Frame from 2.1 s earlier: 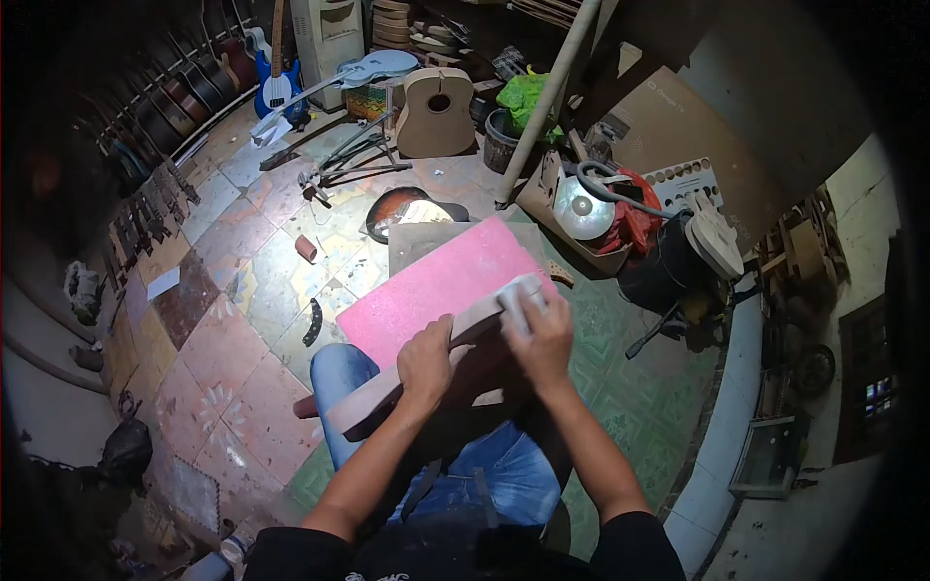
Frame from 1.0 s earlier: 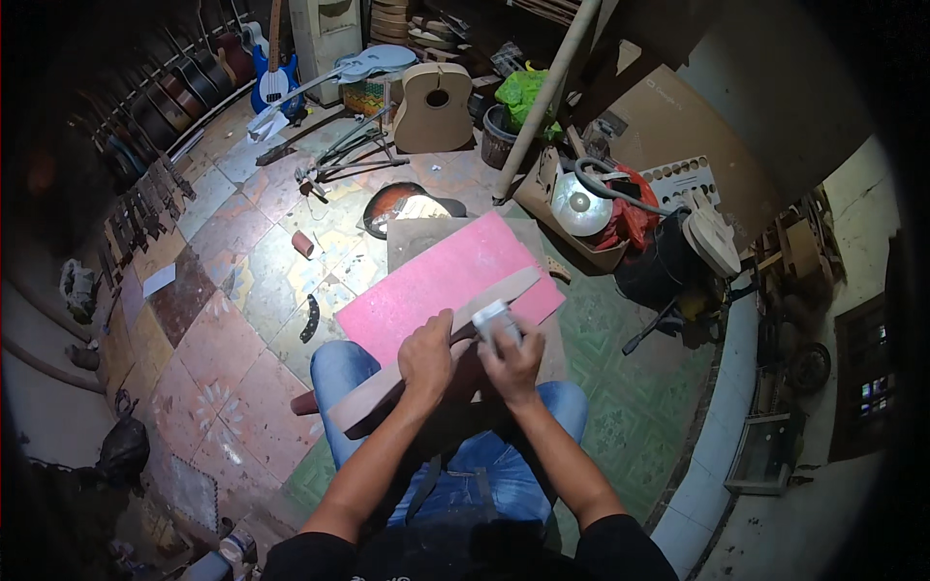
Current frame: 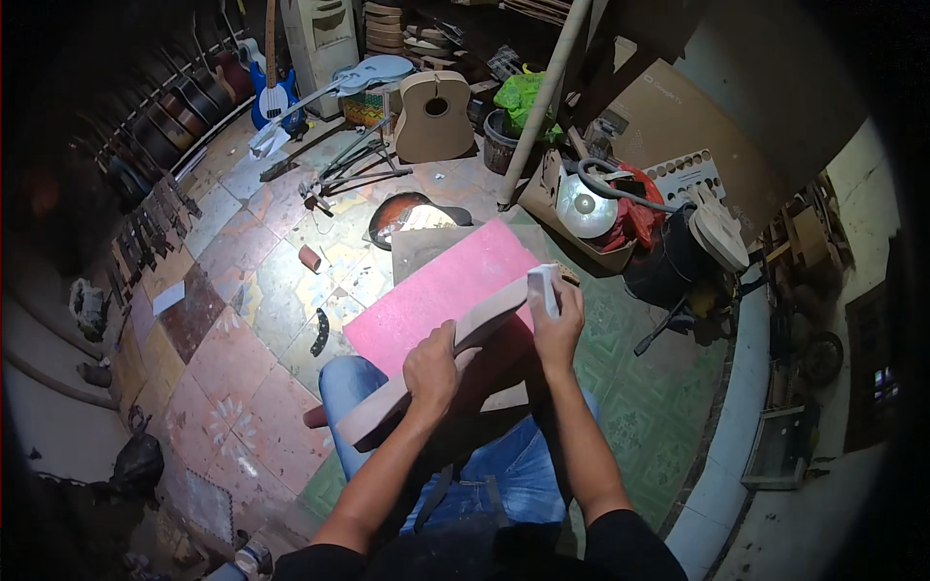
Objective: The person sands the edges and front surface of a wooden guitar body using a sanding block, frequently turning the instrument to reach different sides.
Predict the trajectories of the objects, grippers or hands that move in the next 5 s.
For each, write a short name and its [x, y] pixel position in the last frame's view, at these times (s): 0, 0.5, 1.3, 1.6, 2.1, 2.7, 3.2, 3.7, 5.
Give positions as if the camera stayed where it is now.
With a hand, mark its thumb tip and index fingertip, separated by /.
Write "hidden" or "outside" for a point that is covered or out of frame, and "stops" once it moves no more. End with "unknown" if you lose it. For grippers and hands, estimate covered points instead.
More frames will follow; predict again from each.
unfinished solid wooden guitar body: [455, 356] [453, 354] [452, 354] [451, 355] [448, 353] [444, 349] [452, 346] [441, 351] [466, 335]
white sanding block: [542, 289] [530, 300] [519, 303] [516, 301] [523, 298] [525, 290] [546, 283] [504, 300] [511, 386]
left hand: [473, 351]/[449, 328] [470, 354]/[448, 331] [469, 353]/[446, 331] [470, 351]/[448, 330] [469, 351]/[444, 334] [465, 349]/[436, 329] [471, 348]/[443, 329] [466, 351]/[436, 328] [505, 278]/[504, 264]
right hand: [517, 310]/[535, 286] [520, 309]/[536, 283] [516, 311]/[529, 286] [517, 314]/[530, 285] [514, 305]/[536, 289] [515, 294]/[534, 284] [527, 290]/[545, 276] [505, 309]/[523, 285] [516, 360]/[509, 371]

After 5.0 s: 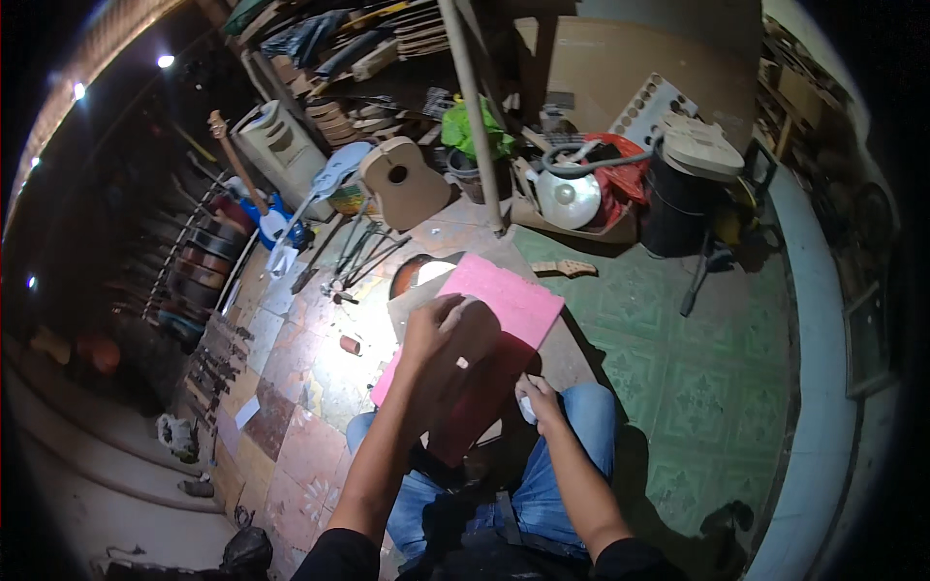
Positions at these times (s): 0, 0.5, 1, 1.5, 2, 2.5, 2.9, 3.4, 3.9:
white sanding block: [526, 402] [533, 397] [539, 397] [539, 397] [542, 396] [538, 391] [511, 292] [478, 321] [500, 322]
left hand: [461, 309]/[461, 297] [447, 335]/[444, 313] [413, 408]/[408, 394] [409, 419]/[402, 408] [425, 389]/[418, 378] [403, 452]/[386, 428] [417, 416]/[395, 383] [424, 411]/[405, 376] [444, 425]/[419, 390]
right hand: [523, 376]/[521, 388] [527, 378]/[527, 379] [531, 380]/[534, 379] [532, 383]/[534, 379] [536, 382]/[539, 379] [538, 373]/[535, 369] [504, 316]/[509, 287] [483, 338]/[479, 314] [504, 345]/[502, 318]

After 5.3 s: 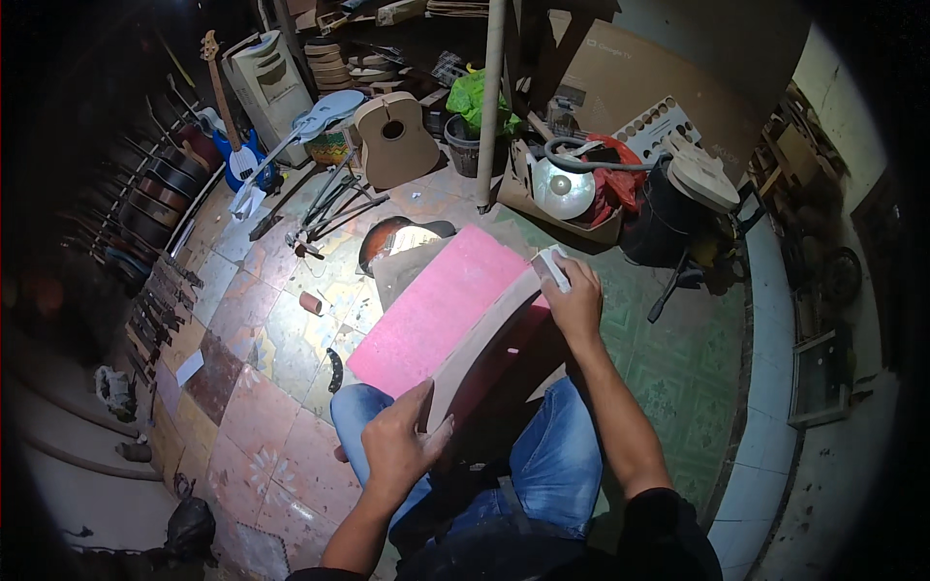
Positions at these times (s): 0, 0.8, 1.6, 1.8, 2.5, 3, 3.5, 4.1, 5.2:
unfinished solid wooden guitar body: [477, 356] [459, 365] [441, 372] [443, 368] [456, 368] [460, 381] [461, 395] [466, 395] [470, 394]
white sanding block: [551, 270] [550, 314] [461, 385] [429, 432] [506, 355] [522, 345] [497, 360] [503, 363] [505, 366]
left hand: [446, 422]/[425, 386] [407, 432]/[389, 397] [400, 431]/[380, 399] [397, 434]/[378, 403] [434, 413]/[408, 380] [456, 407]/[429, 371] [474, 420]/[448, 386] [478, 423]/[453, 392] [492, 427]/[467, 394]
right hand: [533, 299]/[536, 272] [547, 332]/[549, 270] [462, 405]/[442, 348] [436, 443]/[412, 386] [493, 364]/[506, 301] [521, 359]/[525, 332] [502, 366]/[508, 343] [503, 369]/[509, 343] [507, 373]/[512, 351]

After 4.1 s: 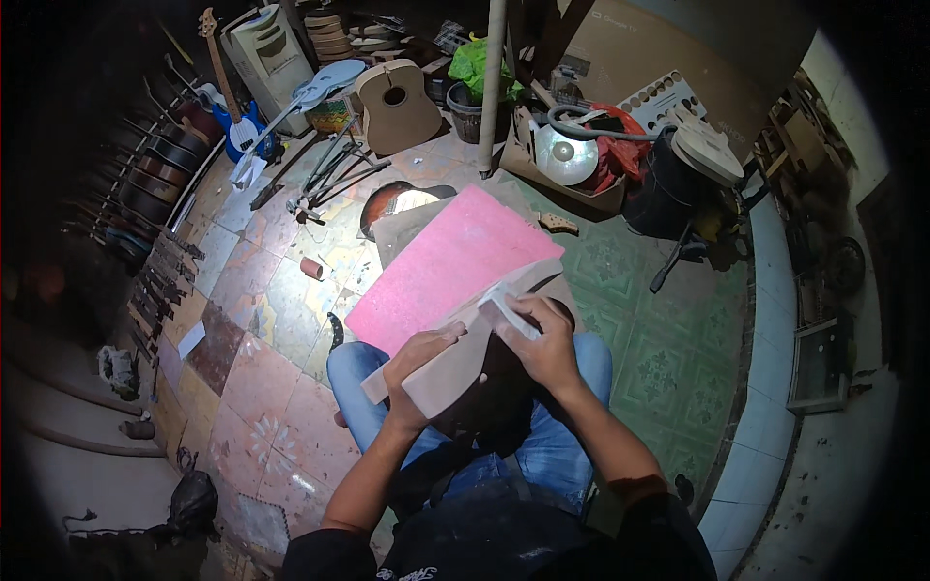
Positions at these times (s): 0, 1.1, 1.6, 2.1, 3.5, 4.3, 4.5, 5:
white sanding block: [507, 314] [509, 317] [505, 328] [505, 324] [546, 278] [553, 270] [505, 306] [571, 267]
left hand: [480, 373]/[455, 337] [494, 378]/[469, 339] [491, 376]/[467, 336] [487, 371]/[462, 334] [475, 389]/[443, 363] [467, 386]/[431, 357] [461, 384]/[426, 350] [463, 379]/[428, 348]
right hand: [507, 320]/[514, 294] [511, 324]/[517, 301] [506, 331]/[513, 310] [504, 335]/[511, 311] [523, 305]/[533, 277] [531, 294]/[542, 274] [511, 314]/[520, 286] [566, 273]/[567, 272]

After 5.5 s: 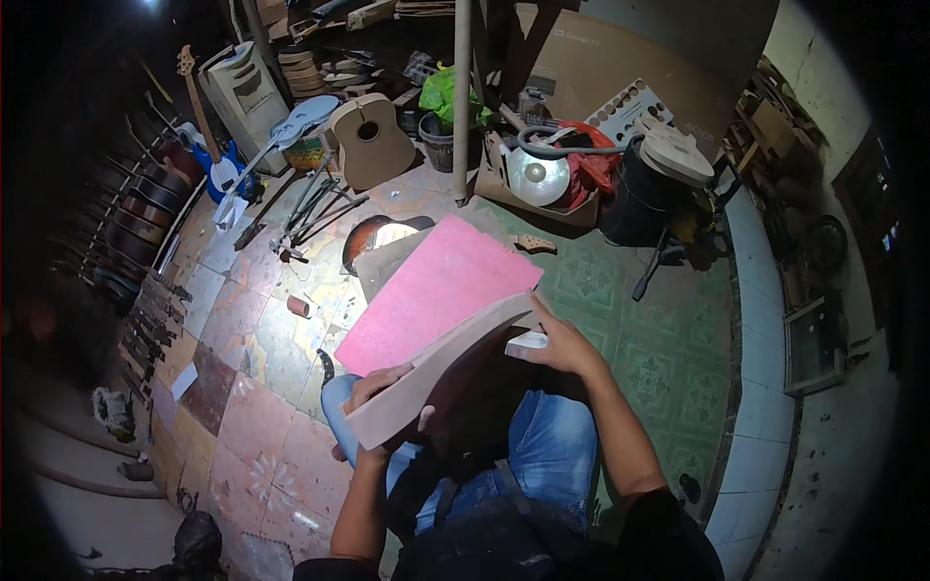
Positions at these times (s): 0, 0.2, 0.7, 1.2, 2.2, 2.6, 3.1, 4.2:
unfinished solid wooden guitar body: [443, 363] [440, 368] [427, 372] [427, 360] [405, 317] [398, 321] [396, 321] [431, 312]
white sanding block: [527, 343] [507, 355] [457, 428] [498, 351] [507, 360] [496, 373] [489, 378] [446, 441]
left hand: [438, 409]/[395, 374] [438, 413]/[392, 379] [440, 422]/[396, 385] [422, 393]/[384, 363] [378, 307]/[336, 299] [282, 315]/[302, 293] [349, 294]/[320, 285] [440, 302]/[428, 276]
right hand: [527, 357]/[532, 291] [507, 370]/[510, 298] [459, 452]/[423, 373] [495, 363]/[503, 296] [502, 365]/[525, 314] [491, 374]/[515, 328] [482, 380]/[506, 338] [444, 453]/[454, 400]

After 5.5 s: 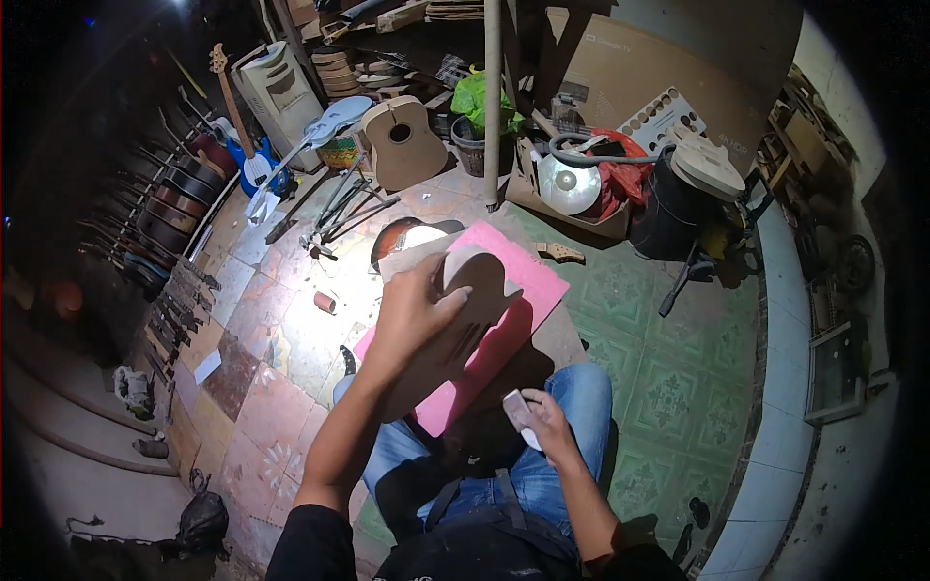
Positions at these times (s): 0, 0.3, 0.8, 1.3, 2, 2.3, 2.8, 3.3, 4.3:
unfinished solid wooden guitar body: [453, 320] [464, 311] [451, 309] [454, 297] [456, 307] [459, 308] [459, 294] [451, 304] [476, 294]
white sanding block: [520, 417] [550, 350] [486, 259] [450, 322] [495, 253] [497, 255] [451, 332] [485, 268] [459, 324]
left hand: [464, 294]/[449, 256] [461, 324]/[435, 274] [446, 347]/[422, 303] [441, 348]/[419, 320] [450, 351]/[427, 321] [455, 352]/[430, 320] [449, 348]/[427, 314] [449, 346]/[425, 314] [451, 355]/[428, 324]
right hand: [519, 413]/[522, 392] [549, 345]/[555, 324] [482, 281]/[491, 240] [454, 330]/[458, 295] [485, 269]/[505, 242] [476, 295]/[499, 278] [458, 328]/[468, 303] [463, 303]/[483, 274] [472, 331]/[460, 293]

